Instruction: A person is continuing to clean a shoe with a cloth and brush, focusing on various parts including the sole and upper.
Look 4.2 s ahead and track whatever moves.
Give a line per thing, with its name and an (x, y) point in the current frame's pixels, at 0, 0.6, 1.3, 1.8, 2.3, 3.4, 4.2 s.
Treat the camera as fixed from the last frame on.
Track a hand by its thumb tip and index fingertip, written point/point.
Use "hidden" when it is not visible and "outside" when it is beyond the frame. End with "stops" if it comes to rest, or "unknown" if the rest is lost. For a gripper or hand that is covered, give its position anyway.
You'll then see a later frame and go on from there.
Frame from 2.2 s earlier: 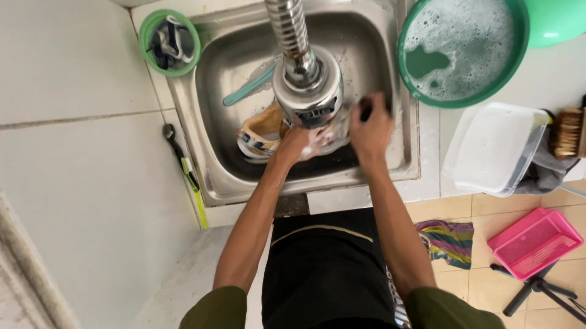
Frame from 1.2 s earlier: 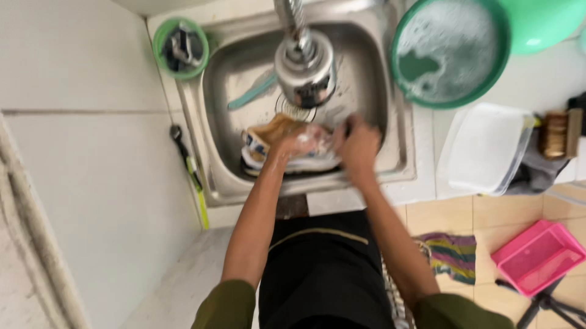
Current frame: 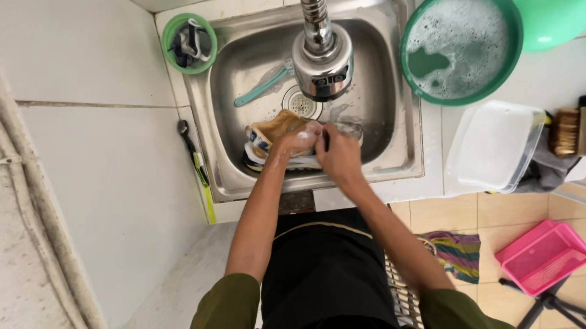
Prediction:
small dark scrub brush: (326, 140) (326, 141) (362, 115) (337, 133) (362, 117) (336, 110) (347, 128)
left hand: (331, 140)/(337, 138) (333, 139)/(336, 141) (331, 139)/(335, 145) (330, 140)/(332, 148) (329, 137)/(332, 144) (330, 134)/(327, 144) (324, 127)/(325, 138)
right hand: (319, 143)/(324, 139) (319, 143)/(322, 137) (354, 122)/(359, 117) (328, 139)/(331, 134) (360, 122)/(363, 116) (335, 111)/(342, 109) (341, 127)/(352, 138)

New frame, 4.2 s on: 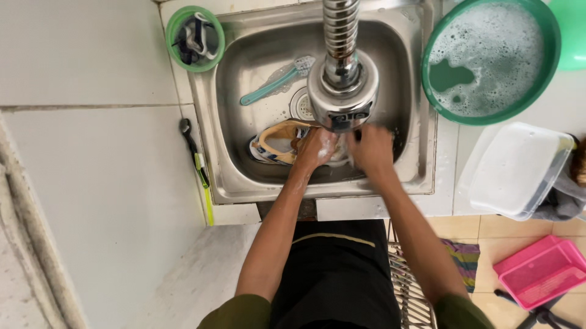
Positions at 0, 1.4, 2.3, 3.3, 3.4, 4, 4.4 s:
tan, white and navy sneaker: (300, 143) (302, 140) (306, 143) (306, 139) (304, 140) (306, 142) (329, 136)
small dark scrub brush: (357, 135) (367, 121) (377, 120) (338, 158) (368, 132) (348, 135) (514, 166)
left hand: (333, 134)/(334, 145) (342, 128)/(343, 134) (350, 118)/(349, 140) (346, 118)/(343, 140) (344, 120)/(341, 143) (347, 117)/(343, 138) (366, 123)/(363, 134)
right hand: (352, 134)/(362, 147) (363, 125)/(365, 124) (369, 132)/(381, 109) (339, 154)/(363, 142) (362, 134)/(380, 122) (347, 137)/(355, 126) (492, 171)/(525, 157)

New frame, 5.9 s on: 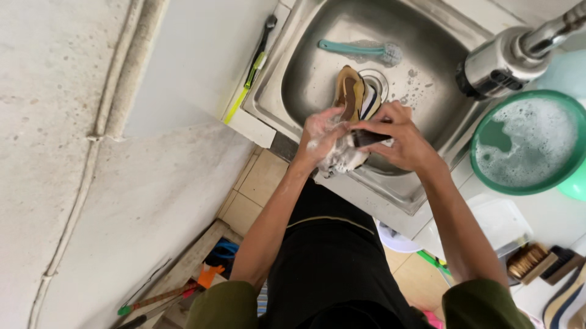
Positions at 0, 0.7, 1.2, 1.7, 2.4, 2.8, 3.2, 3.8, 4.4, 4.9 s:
tan, white and navy sneaker: (350, 119) (353, 115) (349, 116) (352, 112) (372, 119) (373, 126) (379, 125) (371, 128) (367, 129) (378, 137)
small dark scrub brush: (369, 138) (339, 171) (373, 115) (349, 150) (368, 169) (386, 167) (372, 178) (390, 153) (396, 134) (396, 137)
left hand: (350, 126)/(346, 108) (351, 127)/(348, 110) (345, 124)/(342, 109) (341, 115)/(336, 102) (377, 136)/(379, 121) (382, 137)/(380, 120) (379, 145)/(380, 127) (366, 133)/(364, 117) (369, 128)/(366, 112) (376, 140)/(377, 123)
right hand: (359, 158)/(351, 132) (335, 192)/(323, 176) (363, 132)/(358, 109) (344, 171)/(331, 144) (363, 186)/(358, 159) (363, 199)/(361, 174) (360, 200)/(353, 176) (377, 173)/(375, 148) (380, 151)/(382, 125) (386, 140)/(394, 135)

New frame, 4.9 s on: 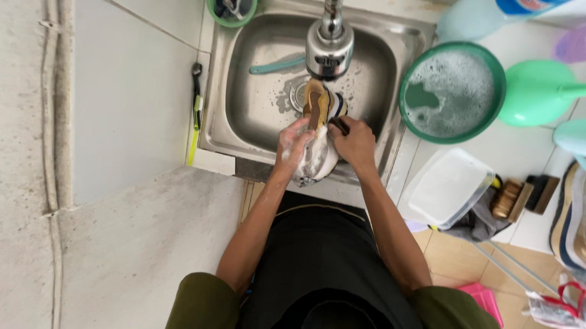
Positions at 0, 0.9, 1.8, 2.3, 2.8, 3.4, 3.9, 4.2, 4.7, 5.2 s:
tan, white and navy sneaker: (320, 132) (339, 130) (318, 128) (321, 123) (321, 124) (321, 118) (328, 130) (335, 128) (329, 131) (315, 128)
small dark scrub brush: (339, 126) (369, 171) (341, 144) (342, 152) (334, 178) (301, 168) (310, 179) (307, 158) (335, 180) (332, 175)
left hand: (318, 135)/(316, 120) (353, 149)/(356, 137) (323, 141)/(328, 128) (332, 141)/(338, 127) (341, 153)/(347, 126) (336, 165)/(334, 159) (357, 166)/(361, 170) (369, 158)/(373, 147) (367, 157)/(367, 158) (351, 164)/(350, 154)
right hand: (329, 132)/(338, 125) (364, 171)/(372, 168) (335, 147)/(341, 148) (337, 153)/(344, 154) (324, 180)/(332, 168) (293, 181)/(295, 163) (312, 191)/(307, 179) (305, 159)/(301, 147) (339, 187)/(332, 174) (324, 184)/(323, 169)

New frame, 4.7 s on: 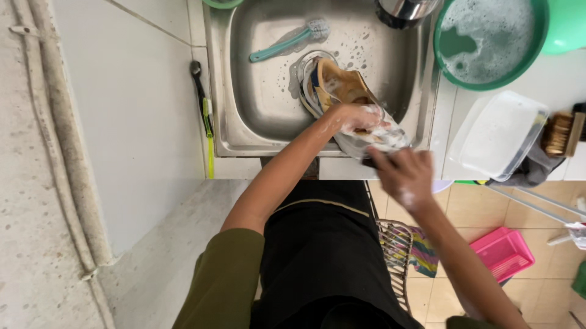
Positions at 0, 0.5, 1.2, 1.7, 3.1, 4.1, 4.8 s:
tan, white and navy sneaker: (353, 110) (338, 110) (333, 130) (316, 122) (327, 121) (298, 110) (301, 114)
small dark scrub brush: (377, 160) (372, 155) (376, 156) (345, 119) (343, 91) (313, 94) (329, 88)
left hand: (404, 128)/(400, 130) (388, 139)/(380, 130) (363, 141)/(337, 160) (312, 135)/(320, 146) (296, 66)/(326, 85) (261, 54)/(285, 86) (293, 85)/(294, 60)
right hand: (383, 166)/(373, 154) (363, 167)/(362, 150) (366, 175)/(370, 150) (332, 134)/(332, 105) (333, 103)/(330, 82) (311, 102)/(313, 82) (322, 94)/(329, 77)

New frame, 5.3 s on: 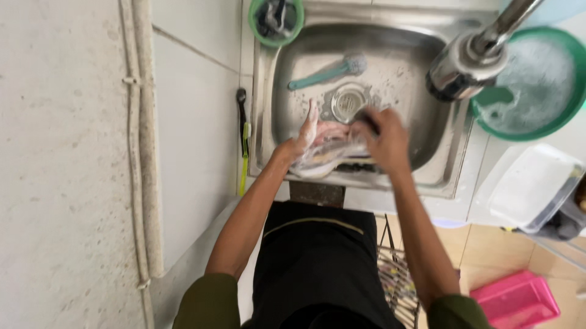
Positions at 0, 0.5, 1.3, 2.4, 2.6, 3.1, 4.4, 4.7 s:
tan, white and navy sneaker: (339, 149) (336, 146) (338, 148) (344, 130) (357, 140) (381, 131) (366, 104) (363, 106)
small dark scrub brush: (368, 122) (356, 128) (342, 137) (340, 141) (387, 152) (535, 185) (366, 120) (356, 131)
left hand: (310, 97)/(360, 127) (310, 102)/(352, 131) (312, 104)/(356, 127) (356, 128)/(350, 114) (358, 143)/(354, 129) (380, 122)/(377, 109) (336, 107)/(344, 112) (333, 110)/(346, 108)
right hand: (354, 130)/(365, 115) (346, 131)/(359, 123) (327, 145)/(338, 126) (341, 141)/(345, 128) (368, 159)/(381, 144) (517, 186)/(553, 178) (353, 132)/(365, 123) (355, 127)/(370, 116)

